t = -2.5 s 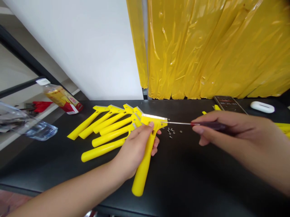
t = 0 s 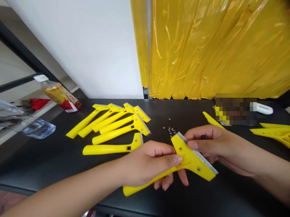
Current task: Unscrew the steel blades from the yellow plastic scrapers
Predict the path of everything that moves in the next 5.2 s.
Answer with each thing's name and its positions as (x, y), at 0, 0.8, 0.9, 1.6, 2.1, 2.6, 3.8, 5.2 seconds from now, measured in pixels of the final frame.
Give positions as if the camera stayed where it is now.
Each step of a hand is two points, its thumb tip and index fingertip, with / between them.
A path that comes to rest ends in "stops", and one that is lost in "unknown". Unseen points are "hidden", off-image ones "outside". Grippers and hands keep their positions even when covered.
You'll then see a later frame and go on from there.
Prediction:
yellow plastic scraper with steel blade: (169, 169) (178, 177) (178, 177) (171, 169) (167, 165) (163, 164) (149, 144) (151, 145)
small red-handled screwdriver: (203, 137) (195, 142) (194, 141) (199, 140) (203, 140) (202, 137) (194, 121) (191, 125)
left hand: (189, 157)/(186, 179) (189, 164)/(192, 182) (188, 164)/(193, 184) (186, 155)/(185, 171) (183, 152)/(178, 168) (181, 143)/(175, 146) (157, 118)/(154, 124) (159, 120)/(157, 125)
right hand: (186, 144)/(185, 153) (180, 150)/(180, 157) (181, 149)/(181, 156) (186, 137)/(182, 152) (183, 145)/(175, 150) (181, 142)/(182, 151) (195, 123)/(191, 117) (193, 127)/(189, 123)

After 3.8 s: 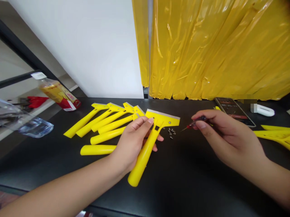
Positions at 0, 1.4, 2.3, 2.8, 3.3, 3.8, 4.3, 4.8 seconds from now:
yellow plastic scraper with steel blade: (149, 146) (151, 146) (150, 146) (155, 155) (157, 158) (157, 157) (153, 154) (150, 155)
small red-handled screwdriver: (195, 123) (192, 127) (193, 127) (200, 132) (208, 139) (204, 146) (194, 134) (194, 137)
left hand: (158, 119)/(154, 125) (159, 121)/(157, 126) (155, 118)/(155, 123) (163, 126)/(165, 133) (165, 129)/(166, 137) (167, 131)/(167, 137) (167, 131)/(164, 133) (168, 132)/(159, 131)
right hand: (196, 125)/(192, 118) (194, 129)/(190, 125) (194, 129)/(190, 127) unknown

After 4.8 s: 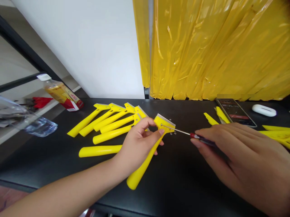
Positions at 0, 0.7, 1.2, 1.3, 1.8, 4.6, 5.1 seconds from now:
yellow plastic scraper with steel blade: (150, 153) (149, 151) (148, 151) (149, 150) (147, 150) (116, 151) (114, 150)
small red-handled screwdriver: (194, 136) (192, 133) (191, 134) (190, 137) (189, 133) hidden (202, 149)
yellow plastic scraper handle: (279, 136) (279, 136) (279, 136) (279, 136) (279, 136) hidden (180, 153)
left hand: (168, 130)/(159, 130) (167, 128)/(158, 128) (165, 128)/(157, 128) (165, 127)/(158, 128) (165, 126)/(155, 125) (120, 159)/(139, 153) (170, 124)/(171, 121)
right hand: (197, 143)/(196, 139) (193, 139)/(195, 137) (194, 140)/(195, 135) (192, 142)/(193, 139) (190, 139)/(189, 134) unknown

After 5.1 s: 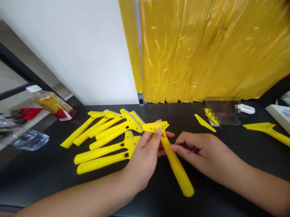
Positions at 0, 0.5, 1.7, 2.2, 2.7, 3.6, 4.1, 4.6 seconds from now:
small red-handled screwdriver: (193, 151) (206, 123) (203, 124) (203, 130) (202, 129) (201, 126) (200, 140) (201, 143)
yellow plastic scraper handle: (172, 157) (156, 162) (157, 167) (158, 167) (158, 169) (158, 167) (156, 171) (152, 171)
steel scraper blade: hidden hidden hidden hidden hidden (182, 139) (183, 147) (181, 148)
yellow clamp plate with spare blade: (212, 117) (212, 117) (203, 115) (204, 118) (235, 137) stops
left hand: (163, 129)/(164, 125) (164, 131)/(164, 140) (173, 138)/(168, 146) (174, 140)/(170, 147) (171, 137)/(169, 146) (178, 142)/(174, 152) (182, 148)/(176, 155) (178, 141)/(171, 149)
right hand: (175, 142)/(186, 151) (207, 122)/(204, 117) (204, 124)/(195, 120) (202, 134)/(198, 135) unknown

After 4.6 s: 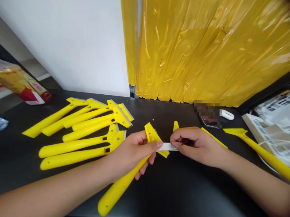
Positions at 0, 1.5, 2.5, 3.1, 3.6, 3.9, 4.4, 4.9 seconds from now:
small red-handled screwdriver: (187, 143) (185, 144) (181, 151) (181, 126) (182, 128) (185, 128) (181, 140) (167, 132)
yellow plastic scraper handle: (134, 171) (149, 165) (145, 174) (141, 175) (144, 170) (144, 170) (138, 176) (132, 168)
steel scraper blade: (167, 146) (166, 142) (162, 147) (162, 144) (163, 143) (163, 143) (162, 146) (151, 134)
yellow plastic clamp plate: (176, 127) (176, 127) (176, 127) (178, 133) (176, 131) (179, 131) (165, 139) (156, 137)
left hand: (165, 140)/(157, 147) (163, 139)/(161, 150) (164, 142)/(161, 154) (162, 140)/(160, 151) (161, 139)/(161, 151) (161, 139)/(160, 152) (159, 143)/(160, 153) (151, 131)/(154, 140)
right hand: (175, 145)/(179, 151) (169, 143)/(174, 151) (168, 150)/(171, 155) (175, 131)/(179, 130) (176, 135)/(178, 132) (174, 132)/(178, 139) (162, 142)/(160, 143) (150, 135)/(152, 133)

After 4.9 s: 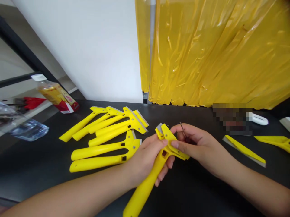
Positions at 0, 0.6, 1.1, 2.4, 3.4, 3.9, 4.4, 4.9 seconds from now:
small red-handled screwdriver: (187, 138) (191, 136) (187, 136) hidden (202, 132) (186, 149) (183, 147) (196, 140)
yellow plastic scraper handle: (153, 175) (156, 175) (157, 173) (164, 144) (153, 167) (144, 154) (143, 158) (150, 168)
steel scraper blade: (169, 140) (181, 148) (178, 143) (174, 127) (173, 128) (159, 120) (158, 120) (170, 134)
yellow plastic clamp plate: (174, 143) (180, 143) (178, 143) (176, 130) (177, 135) (159, 123) (157, 124) (170, 138)
left hand: (169, 137)/(173, 146) (174, 140)/(178, 152) (176, 143)/(176, 152) (175, 140)/(172, 144) (175, 137)/(176, 152) (158, 126)/(162, 142) (159, 128)/(163, 143) (171, 141)/(170, 155)
right hand: (170, 141)/(170, 138) (178, 140)/(176, 145) (176, 140)/(175, 145) (192, 138)/(189, 154) (180, 137)/(185, 145) (179, 143)/(171, 143) (178, 148)/(178, 148) (180, 142)/(181, 147)

